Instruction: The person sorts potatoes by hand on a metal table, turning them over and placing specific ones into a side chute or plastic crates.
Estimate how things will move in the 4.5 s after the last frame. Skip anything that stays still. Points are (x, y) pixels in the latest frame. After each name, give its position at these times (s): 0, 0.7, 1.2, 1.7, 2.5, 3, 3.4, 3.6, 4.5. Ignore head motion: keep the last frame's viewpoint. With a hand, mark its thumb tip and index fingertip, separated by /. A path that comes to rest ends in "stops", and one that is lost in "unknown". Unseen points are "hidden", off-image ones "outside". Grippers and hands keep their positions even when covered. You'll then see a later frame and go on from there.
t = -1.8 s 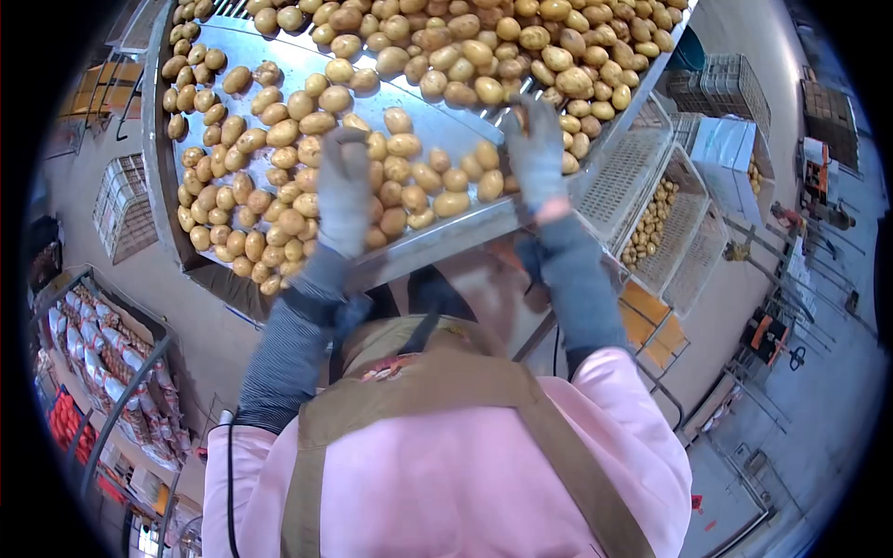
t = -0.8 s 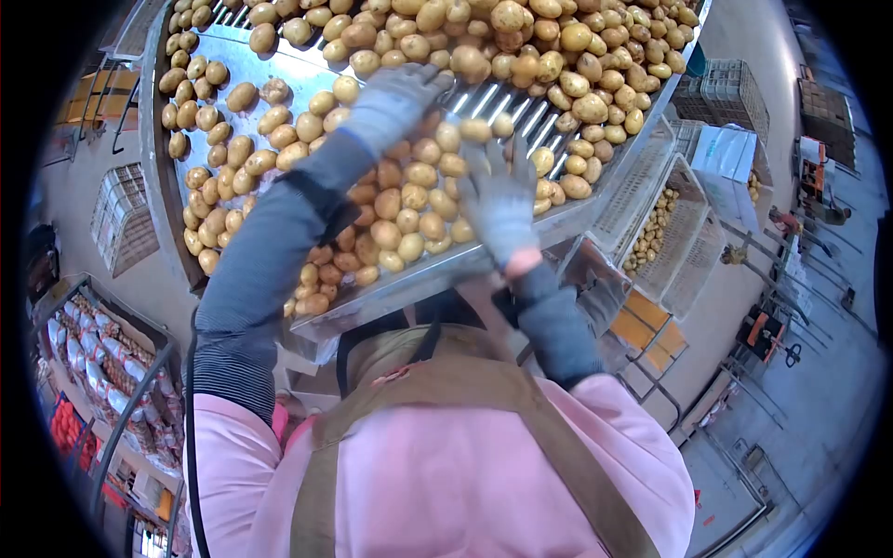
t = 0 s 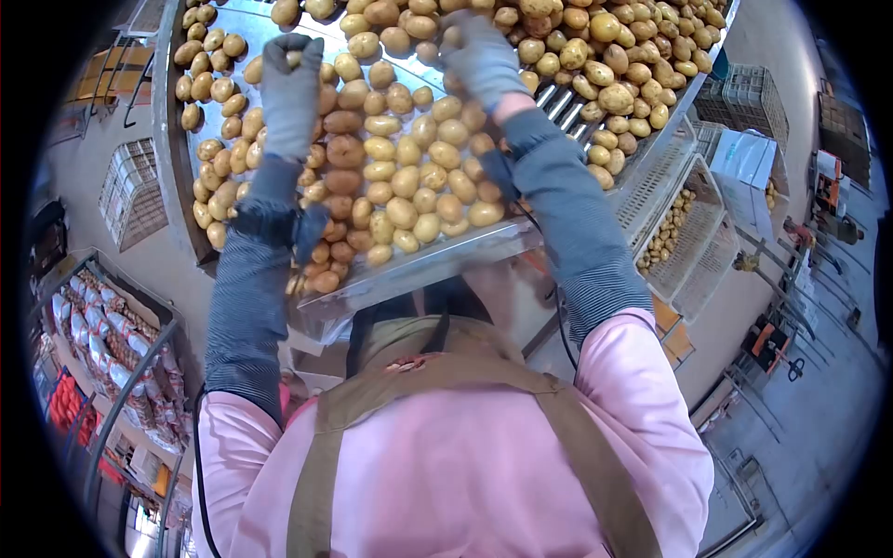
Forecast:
handful of small potatoes: (452, 38) (554, 269) (602, 277) hidden hidden hidden hidden hidden hidden
pair of brownish potatoes: hidden hidden hidden hidden (438, 99) (571, 293) hidden hidden hidden
left hand: (325, 42)/(313, 42) (514, 187)/(506, 153) (537, 137)/(541, 126) (505, 73)/(546, 54) (396, 67)/(441, 66) (502, 281)/(517, 256) (492, 216)/(515, 196) (418, 210)/(417, 198) (526, 260)/(531, 229)
right hand: (448, 46)/(455, 24) (548, 269)/(551, 239) (619, 280)/(616, 273) (665, 210)/(677, 198) (516, 143)/(522, 113) (569, 276)/(587, 256) (585, 209)/(598, 188) (497, 142)/(502, 129) (554, 306)/(549, 290)

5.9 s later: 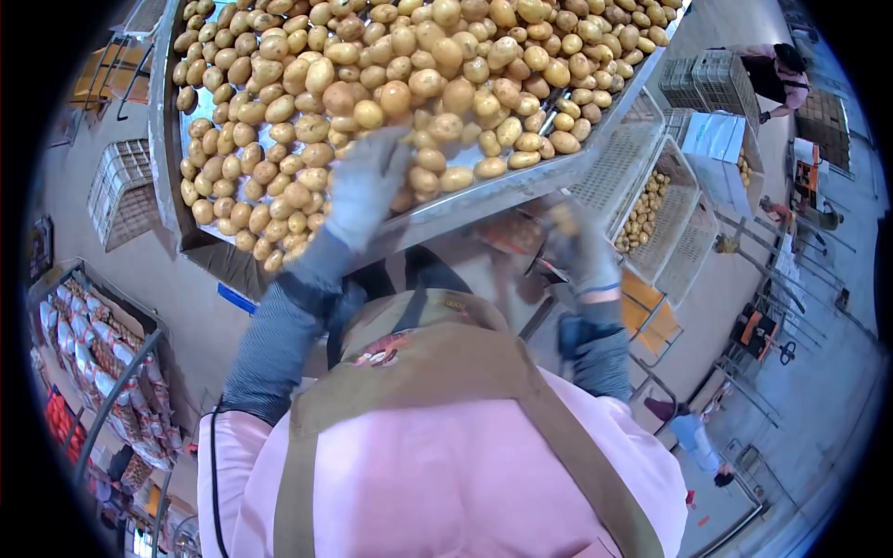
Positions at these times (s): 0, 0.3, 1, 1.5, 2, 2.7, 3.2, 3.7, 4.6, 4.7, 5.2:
large yellow potato: hidden hidden (488, 131) (548, 209) (584, 275) hidden hidden hidden hidden hidden hidden
oval tan potato: hidden hidden hidden hidden hidden hidden hidden (334, 214) (278, 271) (256, 299) hidden
left hand: (417, 158)/(416, 136) (456, 146)/(453, 123) (492, 158)/(482, 104) (541, 197)/(544, 211) (439, 209)/(443, 210) (276, 282)/(282, 269) (274, 263)/(280, 250) (337, 221)/(325, 198) (287, 264)/(274, 254) (245, 284)/(246, 276) (227, 241)/(224, 234)
right hand: (567, 212)/(559, 193) (607, 118)/(622, 100) (536, 154)/(546, 135) (632, 246)/(610, 237) (587, 262)/(576, 264) (365, 189)/(352, 147) (385, 175)/(392, 148) (342, 226)/(326, 193) (327, 242)/(319, 225) (311, 264)/(288, 239) (217, 178)/(205, 161)

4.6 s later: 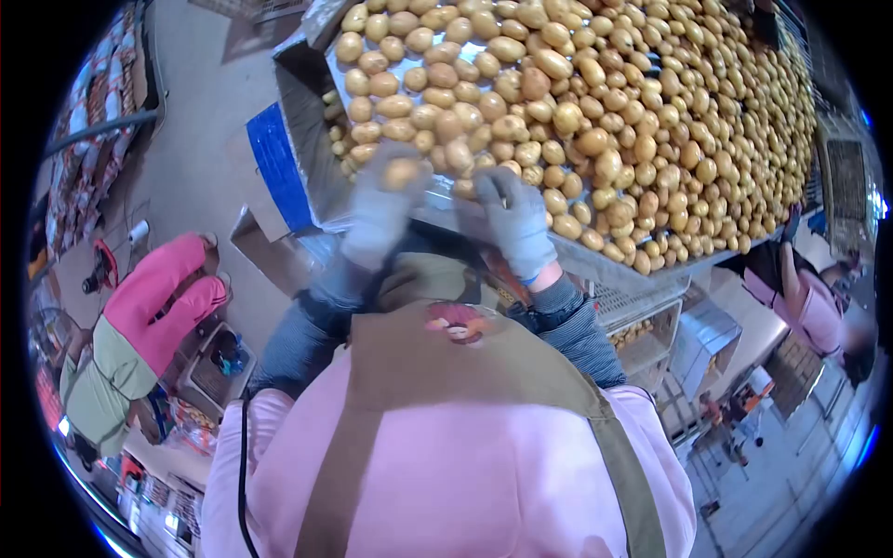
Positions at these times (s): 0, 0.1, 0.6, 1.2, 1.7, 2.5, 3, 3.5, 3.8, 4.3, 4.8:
oval tan potato: (402, 173) (330, 172) hidden hidden hidden hidden hidden hidden hidden hidden hidden
left hand: (421, 177)/(411, 155) (337, 149)/(339, 142) (348, 94)/(342, 84) (346, 83)/(335, 75) (343, 80)/(326, 76) (355, 78)/(331, 63) (367, 121)/(352, 102) (377, 138)/(374, 103) (368, 95)/(371, 71) (427, 29)/(424, 6) (412, 27)/(440, 34)
right hand: (469, 193)/(472, 173) (428, 193)/(430, 155) (409, 38)/(413, 13) (422, 37)/(428, 15) (418, 161)/(408, 125) (416, 31)/(422, 1) (452, 115)/(459, 78) (497, 129)/(514, 92) (499, 67)/(513, 36) (511, 45)/(514, 30) (565, 44)/(586, 26)

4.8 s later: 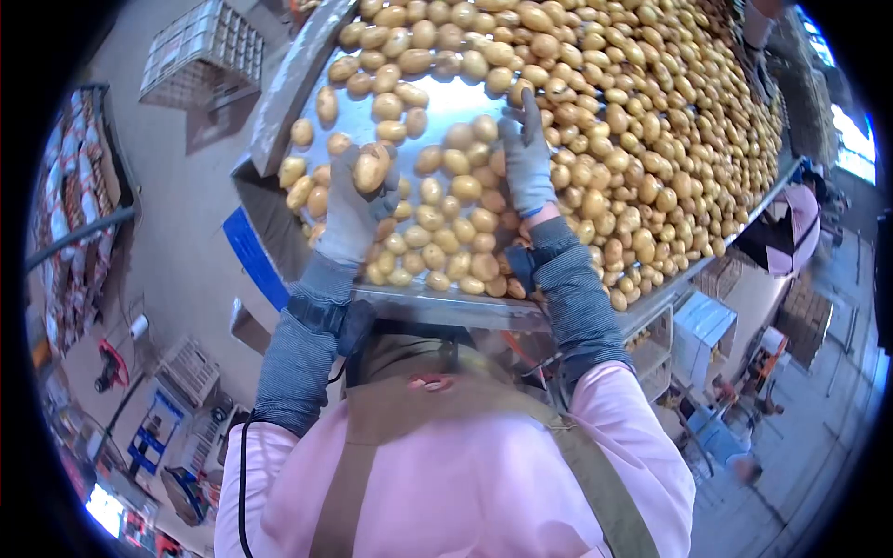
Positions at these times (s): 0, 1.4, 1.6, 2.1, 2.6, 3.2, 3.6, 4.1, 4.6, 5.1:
large oval potato: (370, 169) (548, 321) (586, 347) (623, 358) (726, 409) hidden hidden hidden hidden hidden
round yellow potato: hidden hidden (595, 321) hidden hidden (656, 388) hidden hidden hidden hidden
left hand: (350, 154)/(378, 152) (638, 267)/(656, 268) (635, 259)/(646, 252) (658, 343)/(663, 330) (639, 256)/(647, 232) (625, 294)/(635, 276) (653, 314)/(652, 295) (581, 371)/(582, 360) (461, 323)/(460, 310) (424, 284)/(430, 274)
right hand: (502, 127)/(521, 95) (562, 300)/(567, 275) (606, 330)/(600, 302) (650, 338)/(634, 318) (725, 411)/(724, 404) (664, 388)/(667, 372) (689, 393)/(690, 387) (619, 440)/(615, 437) (617, 247)/(632, 230) (626, 351)/(642, 348)

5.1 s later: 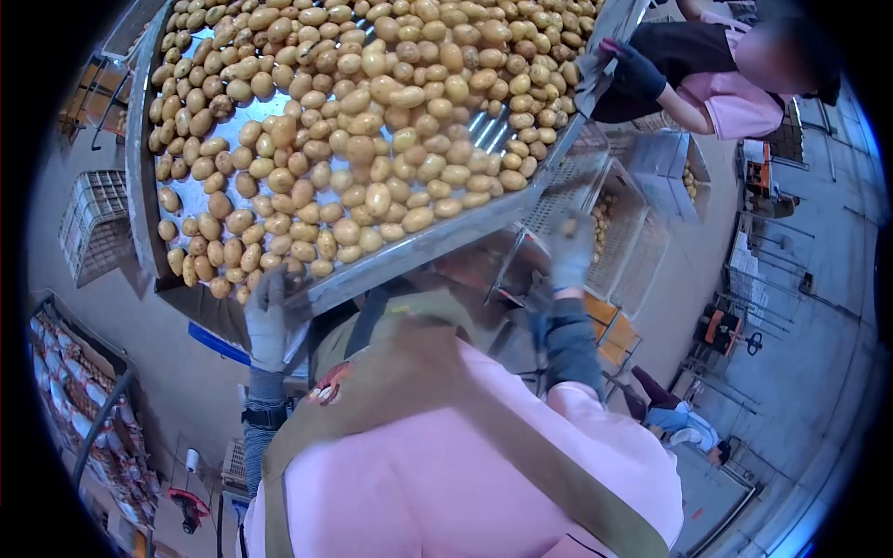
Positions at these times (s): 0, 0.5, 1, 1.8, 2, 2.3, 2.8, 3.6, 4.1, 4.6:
handful of small potatoes: hidden hidden hidden hidden hidden hidden hidden (349, 181) (357, 198) (314, 186)
left hand: (279, 280)/(286, 269) (323, 290)/(325, 279) (411, 219)/(411, 200) (289, 302)/(297, 289) (280, 245)/(277, 228) (302, 138)/(294, 121) (309, 127)/(309, 122) (312, 149)/(311, 119) (292, 93)/(288, 74) (239, 44)/(238, 38)
right hand: (547, 225)/(566, 212) (556, 119)/(566, 107) (491, 164)/(526, 133) (309, 93)/(306, 59) (277, 50)/(279, 18) (353, 134)/(338, 95) (331, 117)/(321, 109) (329, 192)/(337, 156) (339, 222)/(335, 202) (293, 210)/(301, 173)

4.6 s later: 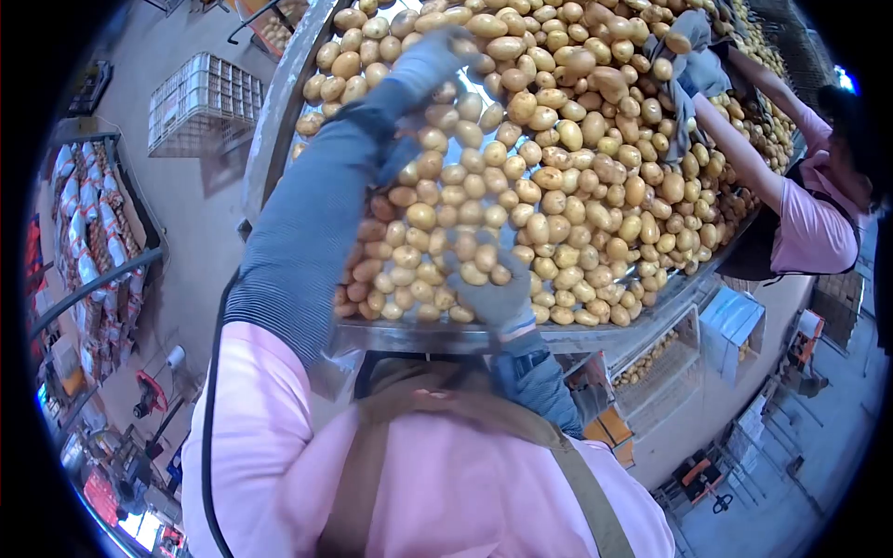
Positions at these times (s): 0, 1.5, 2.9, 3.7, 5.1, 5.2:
handful of small potatoes: (481, 264) (596, 402) hidden hidden hidden hidden
left hand: (458, 51)/(457, 42) (562, 360)/(554, 360) (301, 296)/(299, 279) (292, 252)/(283, 240) (288, 267)/(287, 257) (287, 251)/(283, 236)
right hand: (452, 276)/(472, 241) (595, 407)/(591, 397) (362, 222)/(350, 183) (332, 285)/(310, 257) (416, 298)/(400, 274) (430, 263)/(422, 232)

